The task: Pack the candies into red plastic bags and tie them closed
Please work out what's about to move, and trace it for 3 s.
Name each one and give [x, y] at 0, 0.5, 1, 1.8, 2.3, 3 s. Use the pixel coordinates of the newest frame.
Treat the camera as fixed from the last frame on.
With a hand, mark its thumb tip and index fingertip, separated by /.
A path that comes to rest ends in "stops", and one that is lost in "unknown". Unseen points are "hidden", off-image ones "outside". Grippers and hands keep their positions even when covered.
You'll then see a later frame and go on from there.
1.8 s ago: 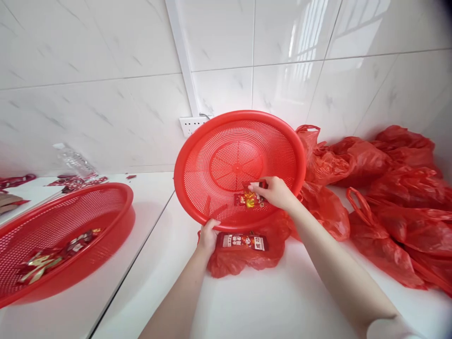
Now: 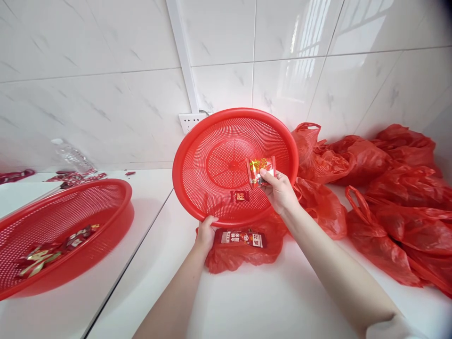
red plastic colander basket: [235, 168] [218, 160] [234, 158] [226, 160] [226, 159] [224, 154]
red and yellow snack packet: [261, 170] [243, 209] [251, 241] stops
small dark red candy packet: [239, 196] [239, 196] [241, 197] [264, 198] [254, 207] [256, 244]
left hand: [217, 217]/[219, 209] [212, 214]/[215, 210] [220, 218]/[221, 209] [216, 217]/[218, 213] [216, 216]/[218, 209] [198, 205]/[208, 199]
right hand: [260, 170]/[261, 175] [247, 209]/[245, 201] [241, 206]/[240, 191] [255, 172]/[258, 195] [243, 190]/[252, 209] [270, 172]/[267, 177]

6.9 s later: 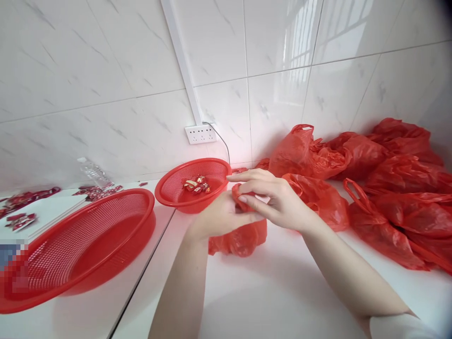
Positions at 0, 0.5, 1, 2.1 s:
red plastic bag: [240, 231] [239, 225] [238, 225] [257, 203]
left hand: [260, 208]/[260, 198] [240, 176]/[247, 187] [250, 195]/[254, 196] [215, 181]/[215, 201]
right hand: [247, 196]/[238, 198] [256, 179]/[251, 177] [276, 229]/[275, 231] [320, 135]/[302, 152]

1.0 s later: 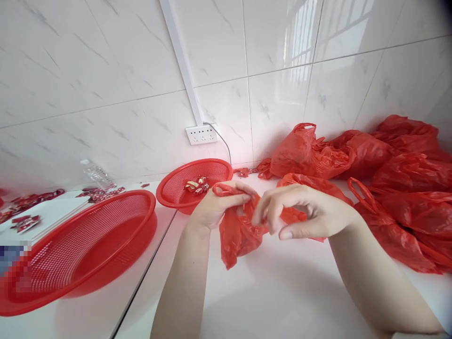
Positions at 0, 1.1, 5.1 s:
red plastic bag: [240, 226] [259, 204] [439, 179]
left hand: [251, 196]/[256, 196] [216, 181]/[216, 202] [220, 200]/[214, 201]
right hand: [278, 231]/[277, 233] [323, 133]/[304, 151] unknown

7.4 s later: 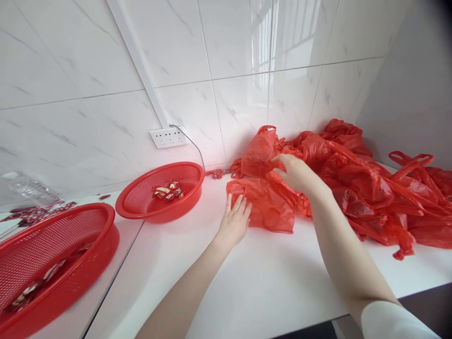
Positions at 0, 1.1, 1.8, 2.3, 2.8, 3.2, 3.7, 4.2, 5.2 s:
red plastic colander basket: [161, 191] [161, 191] [161, 191] [161, 191] [161, 191] [160, 189] [183, 175] [188, 170] [175, 168]
red plastic bag: [263, 204] [215, 233] [218, 245] [219, 249] [212, 246] [206, 247] stops
small red and white candy: hidden hidden hidden hidden hidden hidden hidden [204, 207] [197, 235]
right hand: [276, 172]/[271, 165] [255, 181]/[251, 175] [245, 229]/[238, 228] [229, 248]/[211, 236] [234, 236]/[225, 219] [227, 212]/[222, 201] [210, 192]/[206, 187] [210, 208]/[206, 207] [206, 206]/[208, 209]

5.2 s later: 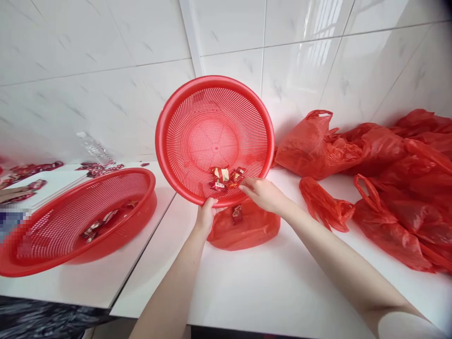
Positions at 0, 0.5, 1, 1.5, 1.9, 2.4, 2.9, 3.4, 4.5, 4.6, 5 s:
red plastic colander basket: [215, 142] [240, 147] [223, 143] [211, 142] [230, 142] [253, 151] [221, 149] [228, 152] [239, 155] [240, 155] [225, 149]
dark red packet with white label: [220, 186] [241, 179] [264, 188] [250, 208] [253, 223] stops
red and cream snack packet: [222, 174] [222, 174] [222, 174] [222, 174] [222, 174] [246, 180] [253, 172] [254, 181] [264, 190] [265, 191] [251, 196]
left hand: [219, 199]/[220, 191] [231, 206]/[232, 200] [222, 201]/[224, 198] [217, 198]/[219, 191] [224, 202]/[228, 194] [231, 207]/[234, 202] [217, 199]/[220, 195] [221, 201]/[222, 196] [226, 204]/[226, 198] [226, 204]/[226, 198] [220, 200]/[221, 195]
right hand: [241, 188]/[241, 191] [245, 175]/[240, 177] [249, 167]/[259, 187] [236, 185]/[248, 199] [243, 183]/[245, 175] [248, 179]/[245, 172] [244, 183]/[244, 178] [256, 163]/[246, 179] [256, 164]/[260, 183] [257, 163]/[260, 184] [247, 174]/[255, 191]

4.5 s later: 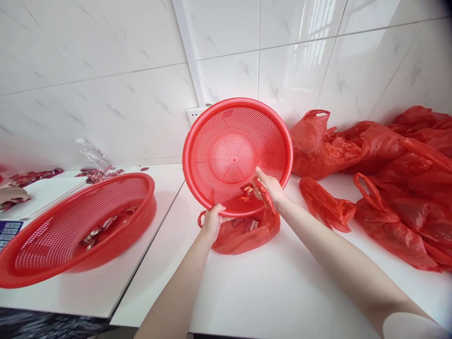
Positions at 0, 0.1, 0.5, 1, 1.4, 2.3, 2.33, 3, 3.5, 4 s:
red plastic colander basket: [237, 157] [238, 157] [224, 152] [216, 146] [226, 146] [218, 149] [219, 149] [235, 149] [226, 148] [238, 148]
red and cream snack packet: [263, 193] [264, 194] [251, 199] [232, 236] stops
small bright red candy: [245, 199] [245, 199] [245, 199] [245, 199] [244, 195] [242, 219] stops
dark red and gold candy packet: [248, 189] [248, 189] [248, 189] [248, 189] [248, 189] [248, 189] [248, 189] [238, 190] [239, 200] [233, 234]
small red wrapped candy: hidden hidden hidden [245, 177] [245, 177] [245, 177] [245, 177] [245, 177] [245, 177] [248, 189]
left hand: [226, 207]/[226, 201] [226, 207]/[226, 201] [220, 204]/[220, 198] [217, 202]/[219, 196] [221, 205]/[223, 198] [218, 203]/[221, 197] [218, 203]/[221, 197] [226, 207]/[229, 201] [221, 204]/[223, 198] [225, 207]/[229, 205]
right hand: [255, 166]/[259, 185] [256, 165]/[260, 186] [246, 177]/[255, 193] [242, 186]/[241, 191] [242, 197]/[235, 188] [238, 205]/[233, 200] [238, 202]/[234, 199] [241, 197]/[235, 182] [243, 203]/[231, 192] [251, 194]/[244, 186]

